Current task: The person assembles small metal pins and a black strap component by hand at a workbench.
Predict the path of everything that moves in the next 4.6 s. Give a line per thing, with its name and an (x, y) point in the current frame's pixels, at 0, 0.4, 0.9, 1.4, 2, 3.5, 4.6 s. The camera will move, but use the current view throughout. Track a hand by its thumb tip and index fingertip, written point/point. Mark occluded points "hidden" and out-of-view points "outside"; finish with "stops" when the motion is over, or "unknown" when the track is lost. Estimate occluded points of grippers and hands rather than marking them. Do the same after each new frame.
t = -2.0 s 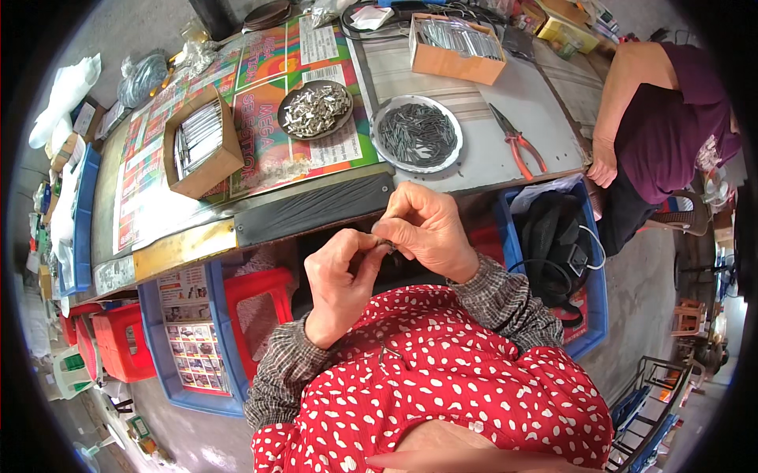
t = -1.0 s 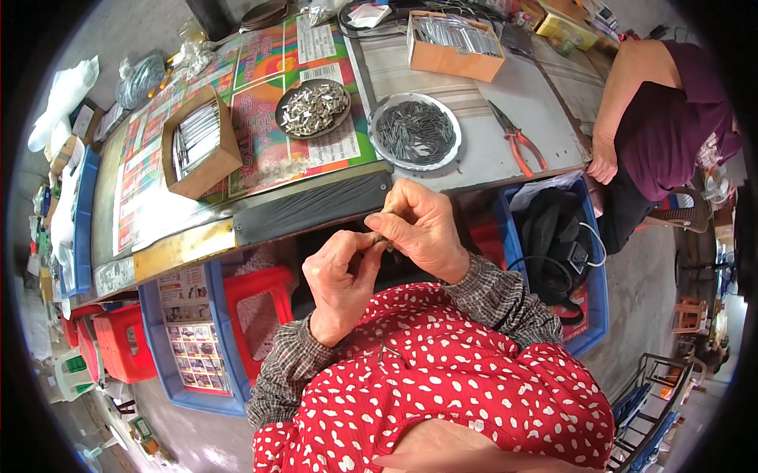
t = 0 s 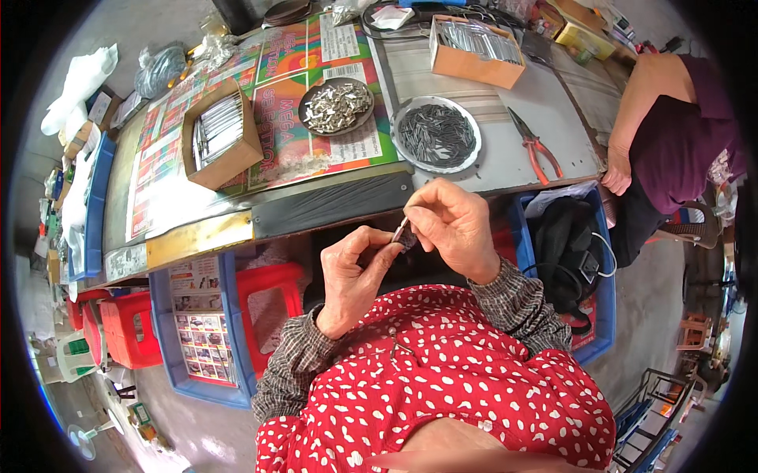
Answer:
slim silver metal tube: (399, 232) (350, 203) hidden hidden (243, 200) hidden hidden
slim silver metal tube: hidden hidden hidden hidden (271, 162) hidden (375, 388)
left hand: (396, 244)/(391, 242) (344, 226)/(343, 212) (216, 136)/(215, 126) (221, 130)/(219, 121) (267, 185)/(267, 175) (393, 428)/(411, 437) (388, 443)/(413, 435)
right hand: (409, 211)/(411, 212) (425, 189)/(423, 192) (425, 181)/(427, 187) (449, 154)/(451, 158) (449, 150)/(450, 148) (448, 164)/(449, 141) (456, 164)/(454, 147)

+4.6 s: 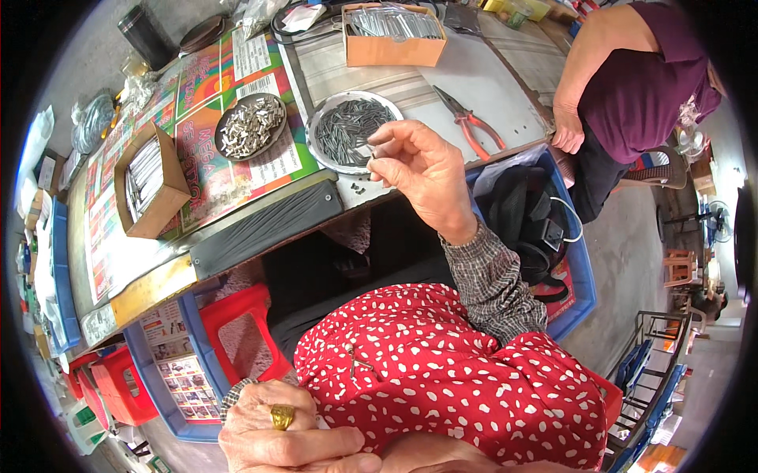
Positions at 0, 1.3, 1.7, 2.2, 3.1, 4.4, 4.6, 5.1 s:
slim silver metal tube: hidden hidden hidden hidden (297, 326) (309, 322) (301, 313) (278, 293)
slim silver metal tube: (322, 425) (324, 429) (314, 427) (318, 422) (342, 277) (332, 259) (332, 257) (303, 242)
thin dark metal pin: hidden hidden hidden hidden (350, 266) (336, 250) (336, 243) (306, 223)
left hand: outside/(367, 467) outside/(371, 471) (346, 470)/(363, 470) (349, 465)/(362, 464) (339, 289)/(334, 279) (330, 270)/(324, 261) (326, 267)/(321, 259) (304, 258)/(298, 250)
right hand: (376, 162)/(370, 144) (375, 166)/(369, 159) (373, 167)/(367, 159) (375, 170)/(369, 162) (361, 241)/(350, 247) (342, 239)/(339, 237) (347, 227)/(339, 224) (305, 199)/(300, 200)

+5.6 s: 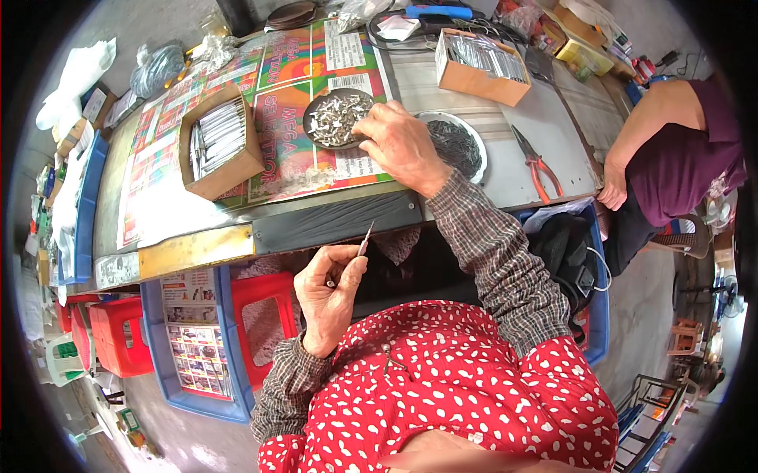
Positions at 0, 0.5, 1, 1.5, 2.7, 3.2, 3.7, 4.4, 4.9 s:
slim silver metal tube: (330, 283) (329, 280) (325, 281) (344, 289) (361, 294) (363, 294) (373, 292) (357, 276) (363, 282)
slim silver metal tube: (362, 246) (361, 244) (359, 246) (381, 253) (390, 257) (391, 260) (394, 254) stops
thin dark metal pin: (371, 228) (369, 226) (366, 229) (392, 237) hidden hidden hidden hidden hidden
left hand: (360, 260)/(357, 253) (361, 256)/(357, 250) (359, 258)/(355, 252) (376, 267)/(373, 257) (382, 265)/(379, 254) (389, 266)/(384, 258) (391, 259)/(383, 254) stops
right hand: (364, 144)/(362, 132) (362, 144)/(364, 134) (373, 161)/(375, 152) (411, 231)/(409, 220) (409, 253)/(407, 244) (397, 250)/(396, 242) (389, 241)/(398, 243) (395, 237)/(404, 239) (390, 236)/(405, 240)

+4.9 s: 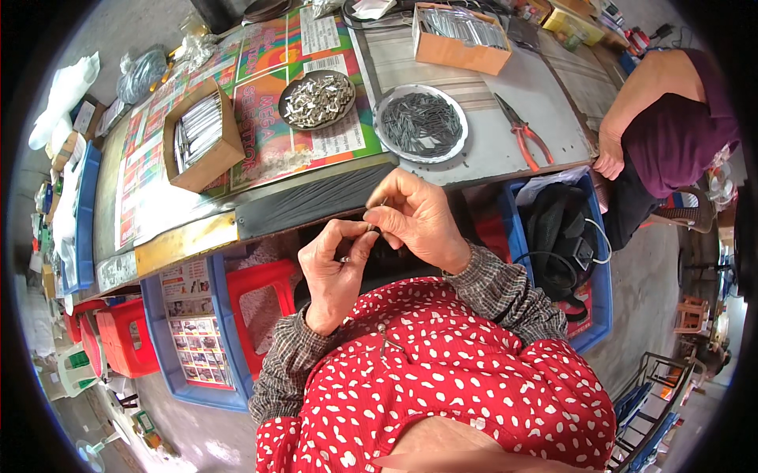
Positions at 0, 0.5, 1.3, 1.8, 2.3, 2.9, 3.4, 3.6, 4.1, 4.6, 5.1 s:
slim silver metal tube: (345, 260) (350, 262) (355, 265) (342, 256) (337, 261) hidden hidden hidden hidden hidden (266, 244)
slim silver metal tube: (372, 227) (369, 227) (372, 226) (373, 223) (373, 229) (199, 174) hidden hidden hidden hidden (273, 237)
slim silver metal tube: hidden hidden hidden hidden hidden hidden hidden hidden hidden (167, 140) (304, 209)
left hand: (368, 236)/(361, 231) (372, 232)/(360, 231) (375, 233)/(363, 229) (370, 236)/(363, 234) (370, 242)/(361, 239) (217, 171)/(231, 168) (203, 138)/(198, 130) (205, 140)/(198, 131) (202, 133)/(198, 124) (177, 139)/(169, 132) (318, 233)/(305, 226)
right hand: (366, 211)/(383, 215) (363, 211)/(380, 213) (365, 208)/(382, 212) (382, 204)/(384, 203) (383, 211)/(385, 211) (405, 159)/(408, 159) (381, 130)/(385, 130) (361, 121)/(363, 115) (428, 108)/(428, 104) (432, 140)/(439, 140) (440, 137)/(444, 130)

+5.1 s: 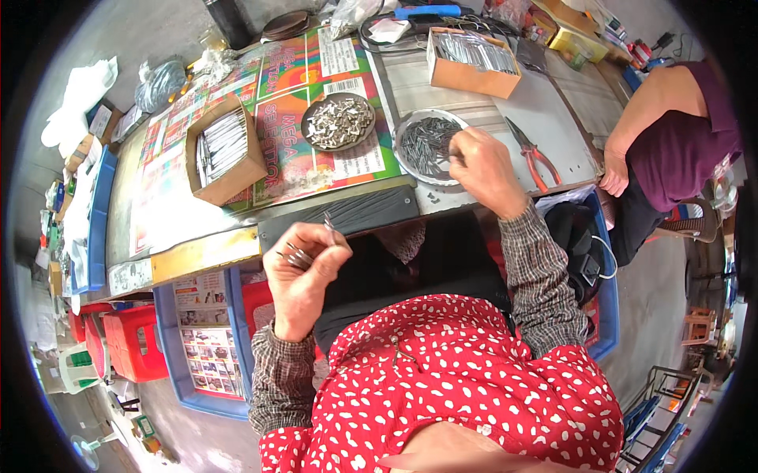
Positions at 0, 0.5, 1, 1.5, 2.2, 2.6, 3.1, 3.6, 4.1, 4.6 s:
slim silver metal tube: (329, 227) (414, 437) (421, 439) (418, 447) (421, 446) (419, 446) (420, 449) (406, 277) (403, 272) (402, 269)
thin dark metal pin: hidden hidden hidden (434, 192) (436, 193) (435, 195) (433, 195) (426, 264) (423, 257) (422, 256)
left hand: (342, 250)/(331, 242) (393, 422)/(410, 411) (415, 425)/(427, 418) (402, 428)/(417, 427) (404, 429)/(419, 427) (402, 427)/(420, 425) (406, 430)/(421, 430) (403, 290)/(400, 279) (397, 283)/(394, 273) (399, 280)/(394, 272)
right hand: (454, 160)/(458, 153) (451, 182)/(458, 178) (451, 193)/(453, 185) (442, 196)/(435, 186) (439, 199)/(436, 189) (436, 201)/(433, 192) (437, 201)/(431, 191) (446, 238)/(436, 233) (439, 240)/(433, 238) (432, 240)/(430, 242)

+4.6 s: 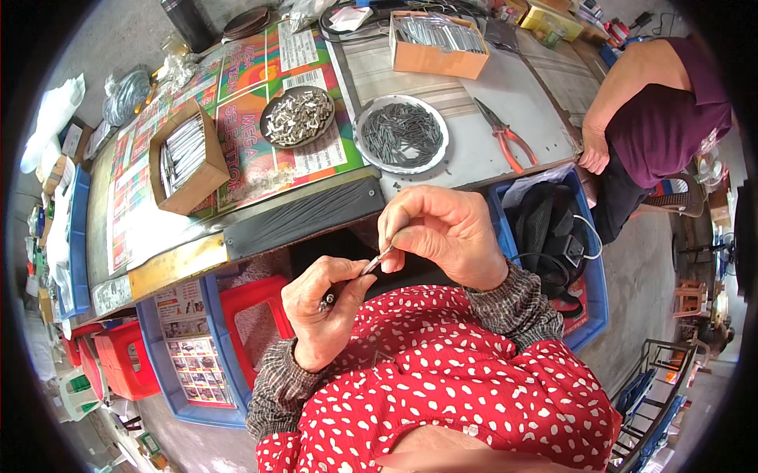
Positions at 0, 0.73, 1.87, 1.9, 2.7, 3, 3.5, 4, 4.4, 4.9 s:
slim silver metal tube: (370, 266) (364, 249) (327, 243) (327, 243) (331, 245) (348, 249) (355, 248) stops
thin dark metal pin: (385, 253) (373, 234) (333, 224) (333, 224) (338, 225) (358, 229) hidden hidden hidden hidden
left hand: (368, 278)/(360, 270) (360, 263)/(353, 257) (328, 255)/(320, 251) (327, 255)/(320, 251) (330, 257)/(326, 254) (346, 263)/(340, 257) (352, 261)/(345, 256) (359, 262)/(351, 257) stops
right hand: (394, 235)/(393, 237) (382, 223)/(380, 219) (332, 129)/(327, 120) (332, 129)/(327, 120) (350, 192)/(345, 180) (367, 219)/(359, 210) (376, 231)/(369, 226) (367, 241)/(364, 237) (357, 235)/(368, 229) (361, 235)/(367, 232)

